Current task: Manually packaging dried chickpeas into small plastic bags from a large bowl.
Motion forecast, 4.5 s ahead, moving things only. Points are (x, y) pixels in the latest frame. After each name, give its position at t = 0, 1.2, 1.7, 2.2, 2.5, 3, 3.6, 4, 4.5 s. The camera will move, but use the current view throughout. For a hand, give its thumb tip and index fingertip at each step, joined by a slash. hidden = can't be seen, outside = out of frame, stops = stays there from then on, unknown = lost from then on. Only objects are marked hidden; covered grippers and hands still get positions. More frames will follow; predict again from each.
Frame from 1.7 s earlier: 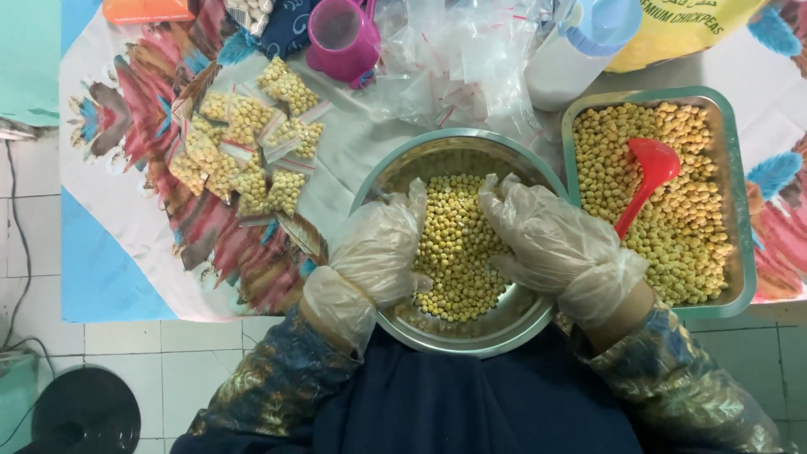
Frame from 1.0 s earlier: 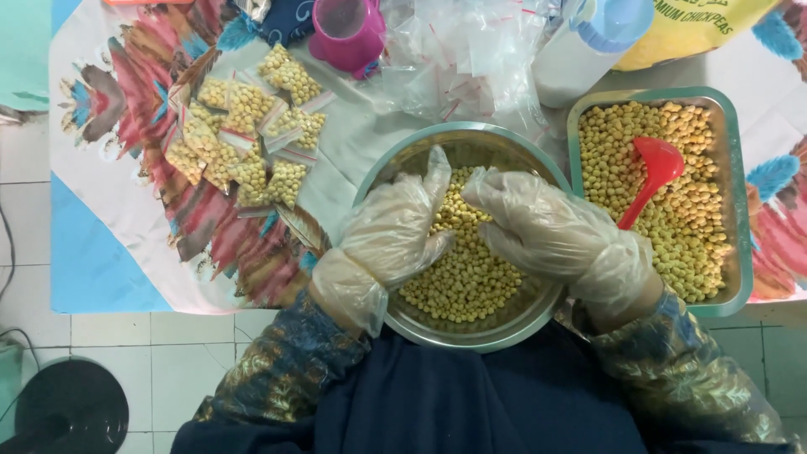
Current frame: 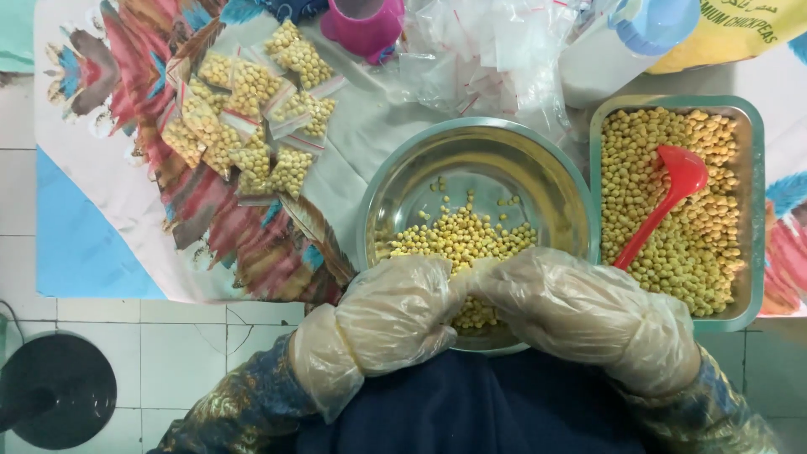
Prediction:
left hand: (452, 327)/(464, 290) (353, 224)/(362, 220) (457, 248)/(434, 173) (465, 248)/(466, 172) (469, 247)/(447, 142) (452, 248)/(453, 218) (431, 296)/(423, 296) (460, 304)/(438, 290) (431, 247)/(442, 180)
right hand: (519, 309)/(480, 273) (522, 278)/(507, 243) (501, 243)/(499, 178) (496, 247)/(475, 181) (465, 236)/(472, 141) (479, 245)/(465, 206) (516, 323)/(495, 302) (488, 294)/(485, 299) (532, 249)/(514, 194)

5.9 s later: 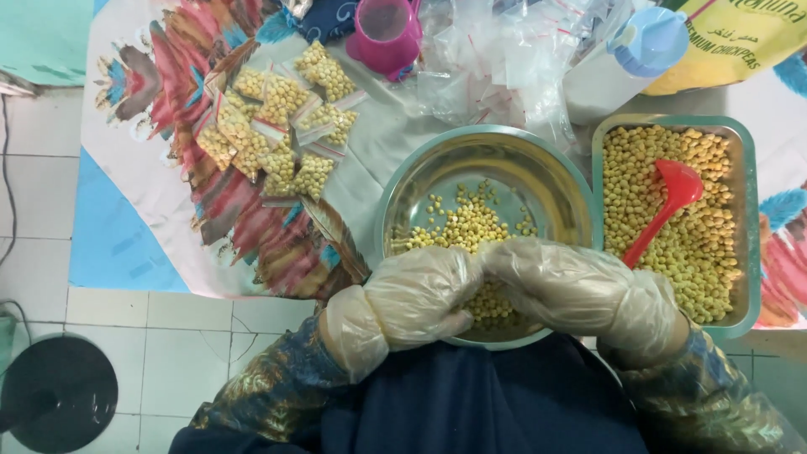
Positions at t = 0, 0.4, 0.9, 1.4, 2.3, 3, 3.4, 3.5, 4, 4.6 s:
left hand: (475, 312)/(482, 273) (462, 318)/(450, 294) (459, 286)/(469, 227) (466, 304)/(478, 238) (463, 290)/(468, 231) (471, 297)/(458, 256) (466, 287)/(456, 240) (458, 284)/(453, 233) (532, 298)/(557, 232) (585, 289)/(611, 234)
right hand: (513, 295)/(487, 266) (492, 319)/(487, 311) (500, 276)/(482, 226) (498, 281)/(488, 240) (503, 253)/(484, 231) (490, 257)/(481, 238) (498, 275)/(481, 262) (518, 280)/(501, 259) (611, 280)/(594, 261) (751, 234)/(755, 209)

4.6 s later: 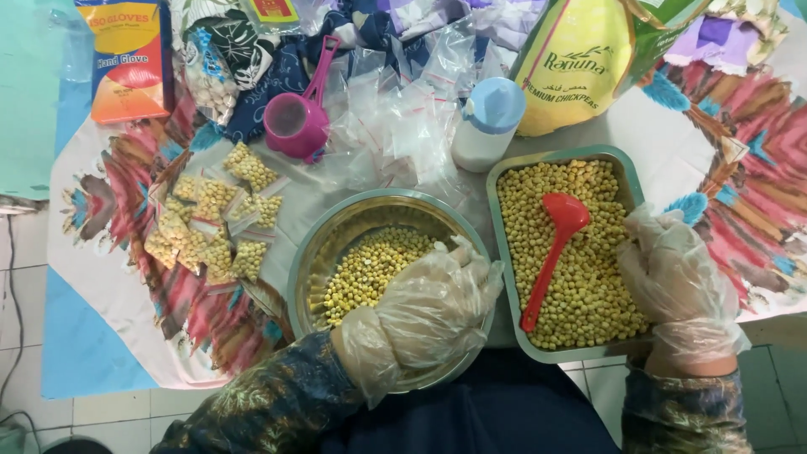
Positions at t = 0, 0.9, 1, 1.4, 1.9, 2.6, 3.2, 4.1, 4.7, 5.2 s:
small clear zip bag with red seal: hidden hidden hidden hidden (457, 174) (387, 277) (392, 301) (366, 309) (370, 320) (391, 317)
left hand: (483, 322)/(493, 270) (436, 188)/(416, 185) (435, 187)/(418, 189) (403, 200)/(394, 211) (393, 265)/(405, 245) (354, 306)/(362, 311) (372, 308)/(374, 308) (388, 319)/(328, 277) (391, 305)/(362, 286) (420, 306)/(402, 282)
right hand: (632, 243)/(631, 220) (551, 264)/(559, 235) (531, 272)/(534, 243) (500, 242)/(490, 217) (443, 190)/(447, 156) (424, 310)/(405, 315) (437, 300)/(427, 280) (397, 314)/(386, 306) (426, 311)/(423, 279) (391, 311)/(398, 312)

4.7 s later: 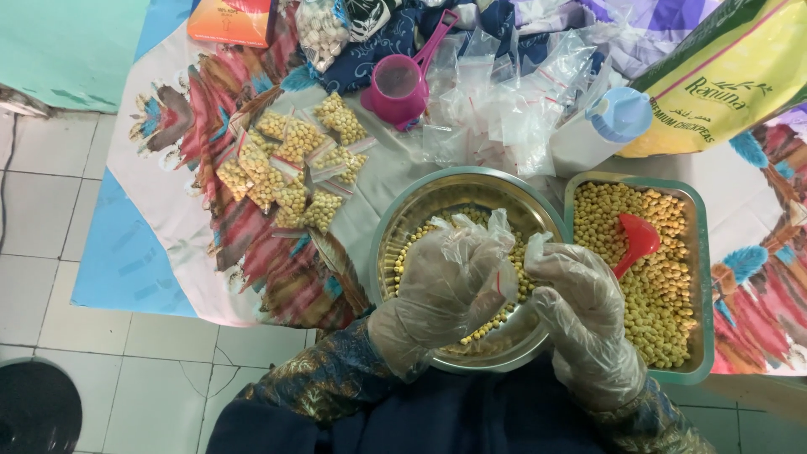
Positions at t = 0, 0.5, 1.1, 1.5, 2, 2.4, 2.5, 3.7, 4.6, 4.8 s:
small clear zip bag with red seal: (493, 288) (504, 291) (504, 290) (506, 289) (502, 293) (506, 295) (502, 292) (490, 363) (489, 320) (486, 315)
left hand: (511, 279)/(500, 252) (520, 288)/(513, 261) (517, 303)/(506, 277) (523, 300)/(511, 282) (521, 308)/(527, 265) (527, 302)/(527, 261) (515, 302)/(518, 266) (525, 407)/(528, 347) (514, 345)/(523, 306) (505, 336)/(519, 299)
right hand: (537, 292)/(536, 262) (522, 282)/(529, 285) (516, 274)/(554, 302) (511, 279)/(527, 263) (501, 289)/(518, 267) (502, 292)/(516, 271) (513, 292)/(528, 271) (516, 388)/(516, 374) (502, 325)/(499, 318) (509, 325)/(498, 325)

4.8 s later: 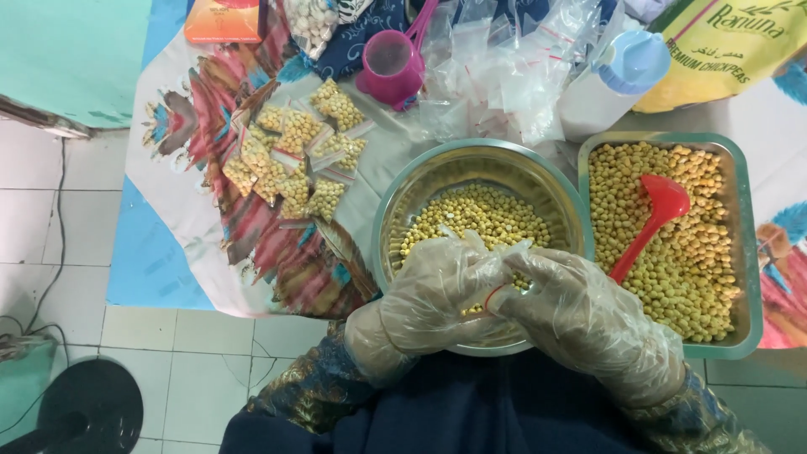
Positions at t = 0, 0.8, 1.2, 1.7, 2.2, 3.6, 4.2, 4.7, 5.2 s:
small clear zip bag with red seal: (487, 294) (469, 283) (455, 256) (453, 255) (456, 253) (468, 264) stops
left hand: (507, 315)/(518, 276) (483, 294)/(486, 252) (479, 266)/(463, 216) (478, 273)/(470, 229) (472, 266)/(462, 219) (491, 282)/(487, 234) (487, 276)/(478, 233) (487, 277)/(481, 231) (483, 284)/(481, 232)
right hand: (513, 304)/(501, 304) (507, 296)/(493, 282) (501, 291)/(489, 240) (494, 286)/(476, 244) (504, 279)/(486, 248) (495, 275)/(492, 258) (531, 271)/(514, 245) (484, 303)/(478, 257) (513, 296)/(504, 274)

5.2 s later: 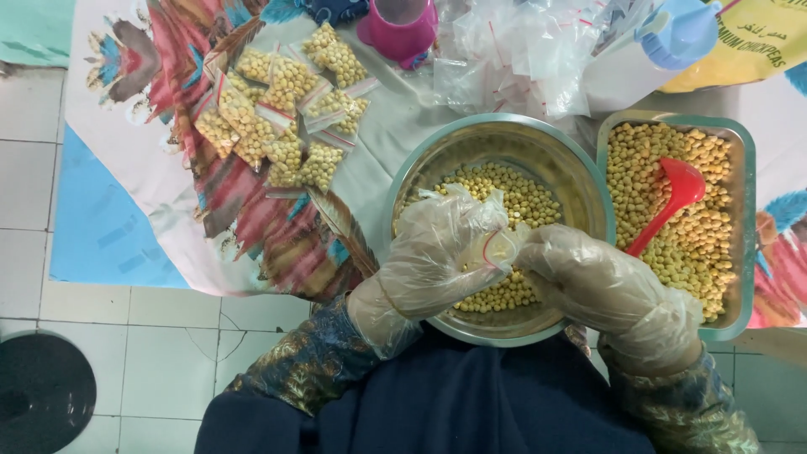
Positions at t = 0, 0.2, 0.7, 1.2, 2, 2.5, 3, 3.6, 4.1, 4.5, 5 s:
small clear zip bag with red seal: (489, 251) (488, 255) (499, 280) (510, 275) (515, 267) (501, 260) (499, 267) (498, 285) (481, 259) (498, 252) (487, 243)
left hand: (505, 271)/(505, 215) (503, 269)/(500, 221) (514, 288)/(513, 243) (524, 288)/(525, 241) (540, 262)/(532, 231) (534, 263)/(529, 215) (538, 283)/(537, 218) (530, 304)/(537, 260) (508, 276)/(499, 229) (520, 268)/(514, 225) (510, 271)/(508, 216)
right hand: (524, 281)/(514, 258) (545, 275)/(533, 257) (551, 284)/(537, 262) (569, 297)/(557, 269) (539, 271)/(540, 272) (538, 269)/(516, 259) (528, 266)/(516, 244) (539, 284)/(526, 280) (536, 281)/(534, 250) (489, 287)/(493, 247) (491, 291)/(483, 248)

